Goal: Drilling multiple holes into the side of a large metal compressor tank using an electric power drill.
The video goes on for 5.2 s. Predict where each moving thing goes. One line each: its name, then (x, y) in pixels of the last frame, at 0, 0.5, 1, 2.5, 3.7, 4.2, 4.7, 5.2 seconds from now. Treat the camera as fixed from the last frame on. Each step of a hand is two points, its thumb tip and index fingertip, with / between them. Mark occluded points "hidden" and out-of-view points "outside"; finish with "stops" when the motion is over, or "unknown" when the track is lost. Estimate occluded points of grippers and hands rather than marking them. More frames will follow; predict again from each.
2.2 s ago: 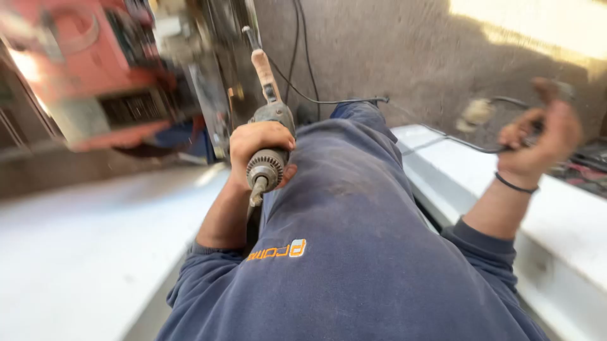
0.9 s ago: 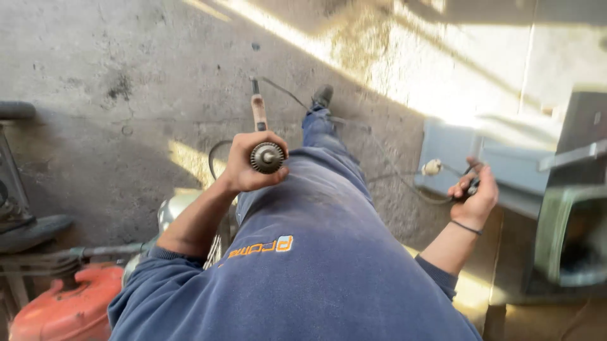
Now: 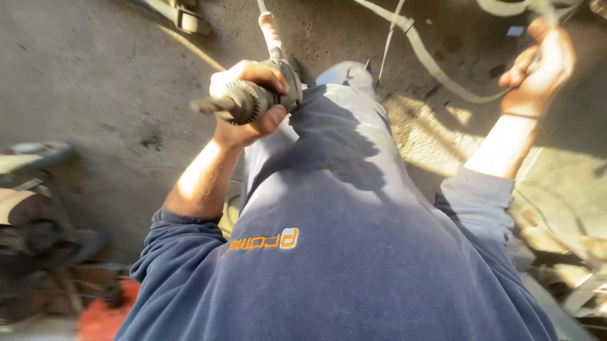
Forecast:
corded electric drill: (266, 90) outside outside outside outside outside outside outside
grey power cord with plug: (446, 81) outside stops
left hand: (281, 116)/(280, 97) outside outside outside outside outside outside outside
right hand: (562, 28)/(537, 36) outside outside outside outside outside outside outside

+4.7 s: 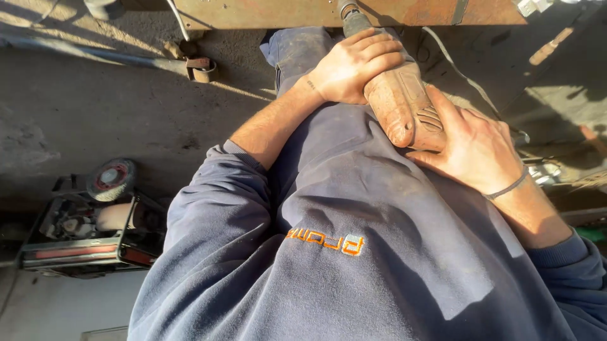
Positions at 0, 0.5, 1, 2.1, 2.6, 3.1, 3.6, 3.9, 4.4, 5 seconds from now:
corded electric drill: (391, 83) (393, 101) (392, 96) (389, 92) (389, 91) (383, 97) (418, 124) (403, 112) (448, 146) (456, 153)
left hand: (380, 96)/(401, 58) (387, 107)/(405, 74) (383, 110)/(401, 73) (384, 106)/(399, 67) (383, 99)/(397, 58) (381, 99)/(393, 64) (408, 138)/(449, 126) (419, 155)/(427, 149) (440, 130)/(453, 76) (473, 208)/(499, 169)
right hand: (407, 158)/(431, 89) (413, 164)/(434, 112) (412, 158)/(433, 104) (402, 151)/(426, 98) (403, 140)/(423, 98) (405, 158)/(415, 96) (453, 213)/(477, 153) (427, 163)/(409, 143) (413, 210)/(427, 159) (461, 166)/(441, 127)

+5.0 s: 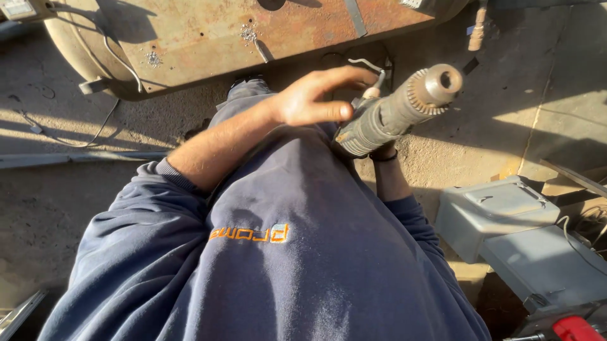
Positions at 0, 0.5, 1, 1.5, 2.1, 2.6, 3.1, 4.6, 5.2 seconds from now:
corded electric drill: (384, 118) (386, 187) (362, 170) (353, 164) (339, 147) (346, 137) (350, 132) (419, 176) (417, 166)
steel drill bit: (261, 51) (268, 55) (263, 53) (273, 53) (289, 104) (299, 93) (327, 86) (480, 189) (468, 155)
left hand: (350, 117)/(373, 79) (282, 64)/(270, 69) (268, 59)/(253, 58) (276, 60)/(278, 65) (298, 117)/(306, 103) (316, 116)/(320, 103) (321, 98)/(347, 83) (375, 183)/(398, 161) (382, 180)/(402, 144)
right hand: (388, 124)/(363, 102) (410, 191)/(384, 166) (395, 177)/(374, 154) (384, 170)/(370, 156) (371, 158)/(361, 134) (385, 151)/(361, 123) (391, 146)/(363, 119) (463, 242)/(449, 210) (447, 204)/(459, 167)

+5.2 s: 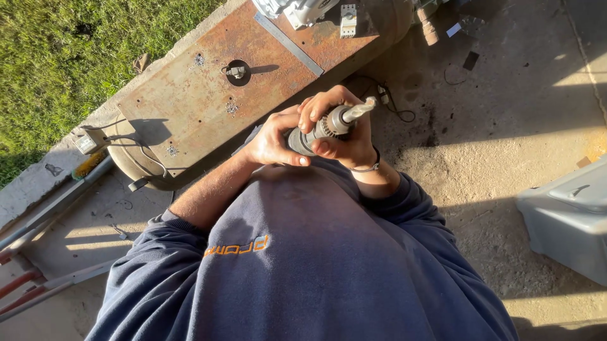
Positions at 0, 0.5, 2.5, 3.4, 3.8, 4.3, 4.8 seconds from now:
corded electric drill: (311, 135) (265, 143) (83, 175) (223, 146) (211, 145) (196, 137) (213, 154)
steel drill bit: (359, 110) (243, 154) hidden (72, 198) (86, 182) (93, 177) (166, 226)
grey power cord with plug: hidden hidden (301, 79) (264, 82) (251, 82) (228, 86) (237, 135)
metal chuck key: hidden hidden hidden hidden (260, 78) (240, 88) (250, 121)
left hand: (308, 167)/(317, 129) (236, 158)/(252, 139) (112, 130)/(108, 108) (174, 201)/(200, 162) (191, 191)/(198, 158) (189, 184)/(197, 150) (213, 201)/(218, 172)
right hand: (317, 151)/(319, 115) (236, 165)/(241, 151) (354, 71)/(343, 90) (295, 92)/(274, 105) (245, 156)/(252, 151) (250, 162)/(247, 145) (253, 108)/(268, 100)

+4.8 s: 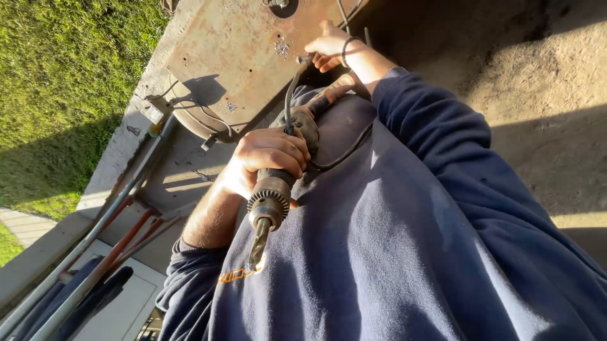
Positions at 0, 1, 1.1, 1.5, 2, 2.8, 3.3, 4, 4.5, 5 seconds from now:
corded electric drill: (286, 152) (236, 54) (246, 35) (255, 32) (252, 21) (256, 5) (258, 1) (288, 26) (310, 52) (316, 57)
steel drill bit: (258, 244) (243, 38) outside outside hidden hidden outside outside (359, 80) (361, 99)
grey power cord with plug: (292, 85) (523, 149) (455, 161) (369, 102) (352, 58) (377, 12) outside (338, 6) outside outside
metal chuck key: (303, 62) (451, 108) (349, 109) (263, 25) outside outside outside (298, 3) (330, 16) (333, 21)
left hand: (297, 207)/(296, 174) (251, 81)/(250, 55) (262, 53)/(262, 30) (271, 39)/(269, 20) (266, 25)/(262, 5) (272, 22)/outside (282, 13)/outside (302, 37)/(286, 16) (323, 83)/(334, 60) (335, 84)/(334, 66)
right hand: (305, 45)/(321, 27) (452, 118)/(458, 97) (358, 131)/(352, 116) (261, 40)/(263, 35) (237, 31)/(251, 3) (267, 3)/outside outside outside (336, 4)/(335, 16) (337, 0)/(334, 34)

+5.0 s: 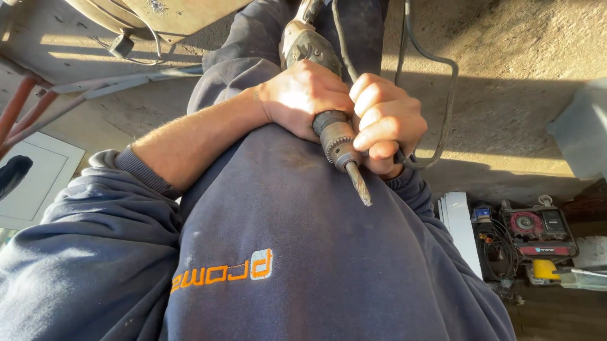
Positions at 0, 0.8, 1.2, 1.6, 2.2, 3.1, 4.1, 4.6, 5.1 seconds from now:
corded electric drill: (318, 90) (301, 89) (289, 81) (301, 66) (287, 56) (325, 61) (370, 39) (378, 35) (326, 50)
steel drill bit: (358, 184) (353, 152) (307, 159) (311, 171) (267, 150) (295, 161) (316, 151) (368, 136) (394, 111)
grey power cord with plug: (451, 95) (378, 182) (373, 161) (404, 117) (395, 98) (433, 93) (442, 73) (521, 54) outside
metal chuck key: (365, 152) hidden hidden (339, 134) (310, 125) (333, 127) (374, 113) (402, 103) (392, 86)
left hand: (333, 140)/(339, 119) (316, 133)/(336, 104) (311, 133)/(319, 105) (311, 154)/(317, 100) (297, 140)/(315, 56) (312, 171)/(398, 82) (425, 133)/(406, 122) (343, 136)/(390, 66) (362, 104)/(372, 47)
right hand: (383, 161)/(358, 141) (360, 144)/(356, 128) (310, 187)/(318, 128) (323, 161)/(329, 113) (300, 117)/(298, 99) (333, 153)/(305, 111) (391, 147)/(381, 140) (430, 143)/(410, 101) (390, 108)/(396, 81)

